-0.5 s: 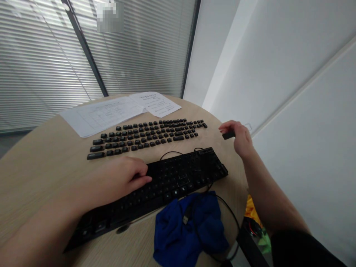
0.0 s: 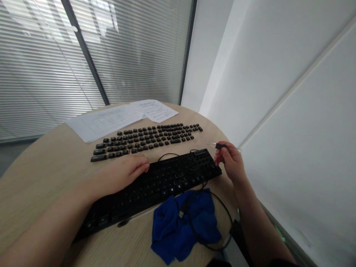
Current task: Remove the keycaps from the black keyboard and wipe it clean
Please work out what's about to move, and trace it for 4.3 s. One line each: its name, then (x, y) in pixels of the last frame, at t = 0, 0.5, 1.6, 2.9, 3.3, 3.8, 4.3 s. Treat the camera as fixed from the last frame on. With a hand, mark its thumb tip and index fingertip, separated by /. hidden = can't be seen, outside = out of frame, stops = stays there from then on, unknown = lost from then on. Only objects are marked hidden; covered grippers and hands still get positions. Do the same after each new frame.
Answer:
wire keycap puller with black handle: (222, 147) hidden (223, 157) (224, 162) stops
left hand: (150, 166)/(142, 176) (148, 180)/(156, 164) (149, 191)/(161, 167) stops

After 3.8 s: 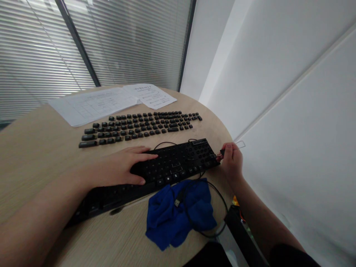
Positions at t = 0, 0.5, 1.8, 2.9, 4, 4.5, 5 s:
wire keycap puller with black handle: (225, 151) (224, 151) (218, 146) (224, 149) (176, 139) (171, 149) (183, 150)
small black keycap: hidden hidden hidden hidden (149, 148) (146, 153) (141, 153)
left hand: (143, 180)/(157, 155) (144, 181)/(157, 156) (144, 181)/(157, 156) (145, 181)/(158, 157) (149, 156)/(159, 142) (150, 161)/(153, 157) (145, 159)/(149, 158)
right hand: (227, 142)/(222, 150) (225, 143)/(221, 150) (215, 140)/(212, 148) (226, 140)/(222, 147) (182, 134)/(175, 139) (177, 148)/(171, 149) (193, 143)/(177, 152)

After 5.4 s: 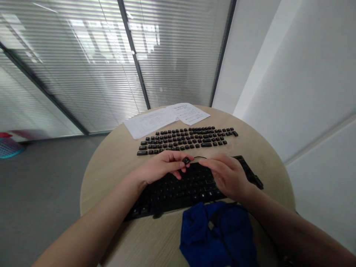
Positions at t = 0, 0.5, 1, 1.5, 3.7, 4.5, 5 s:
wire keycap puller with black handle: (211, 172) (201, 177) hidden hidden (272, 168) (274, 169) (269, 170)
small black keycap: (186, 161) (191, 165) (234, 138) (229, 139) stops
left hand: (188, 166)/(194, 163) (189, 168)/(198, 166) (171, 173)/(179, 165) (169, 179)/(181, 166) (171, 175)/(182, 161) (186, 191)/(199, 180) (186, 191)/(199, 180)
right hand: (211, 166)/(198, 165) (192, 168)/(189, 164) (235, 139)/(233, 138) (232, 142)/(228, 139) (275, 161)/(271, 169) (279, 161)/(271, 169) (264, 164)/(265, 172)

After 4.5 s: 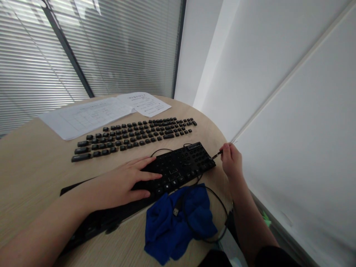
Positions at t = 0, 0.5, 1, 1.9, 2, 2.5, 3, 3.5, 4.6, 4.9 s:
wire keycap puller with black handle: (222, 151) (219, 153) (217, 153) (223, 154) (224, 154) (219, 151) (168, 153) (172, 160) (176, 165) (191, 149)
long black keycap: (211, 159) (211, 159) (211, 159) (213, 159) (213, 157) (200, 157) (150, 173) (160, 181) (157, 166) (172, 149)
left hand: (148, 192)/(162, 176) (149, 192)/(162, 176) (149, 191)/(162, 177) (148, 192)/(163, 177) (148, 192)/(163, 177) (149, 188)/(163, 169) (153, 181)/(160, 161) (157, 180)/(162, 177) (146, 164)/(155, 162) (143, 164)/(151, 150)
right hand: (225, 144)/(220, 151) (216, 148)/(217, 155) (210, 153)/(213, 158) (216, 152)/(219, 155) (221, 150)/(222, 154) (215, 147)/(216, 152) (164, 144)/(168, 152) (167, 153)/(172, 160) (159, 173)/(164, 171) (176, 152)/(177, 149)

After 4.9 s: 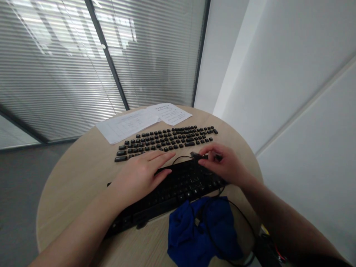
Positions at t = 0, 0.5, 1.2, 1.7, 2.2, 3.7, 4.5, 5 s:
wire keycap puller with black handle: (214, 157) hidden hidden hidden (238, 136) (228, 130) (225, 130) (224, 129)
long black keycap: (195, 156) (219, 136) (217, 138) (218, 142) stops
left hand: (170, 168)/(176, 156) (157, 169)/(158, 165) (158, 167)/(162, 166) (155, 161)/(158, 161) (136, 160)/(131, 168) (125, 169)/(124, 179) (123, 163)/(123, 170) (127, 162)/(125, 171)
right hand: (199, 159)/(200, 156) (221, 138)/(220, 137) (218, 140)/(216, 139) (228, 130)/(223, 132) (241, 129)/(231, 130) (224, 129)/(225, 128) unknown

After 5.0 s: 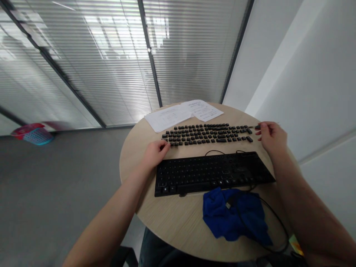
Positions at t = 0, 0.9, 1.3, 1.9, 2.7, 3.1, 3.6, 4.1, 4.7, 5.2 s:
wire keycap puller with black handle: (261, 127) (258, 130) (180, 184) (165, 182) (169, 181) (167, 183) (164, 185) (168, 186) stops
left hand: (170, 144)/(168, 151) (173, 149)/(170, 154) (174, 155)/(172, 159) (178, 157)/(176, 162) (176, 156)/(174, 163) (176, 156)/(174, 163) (177, 156)/(175, 163) stops
right hand: (260, 124)/(259, 125) (258, 128)/(255, 128) (178, 182)/(176, 185) (160, 183)/(162, 187) (165, 177)/(168, 182) (162, 181)/(165, 186) (157, 184)/(162, 189) (159, 194)/(160, 196) (159, 192)/(161, 193) (160, 191)/(162, 192)

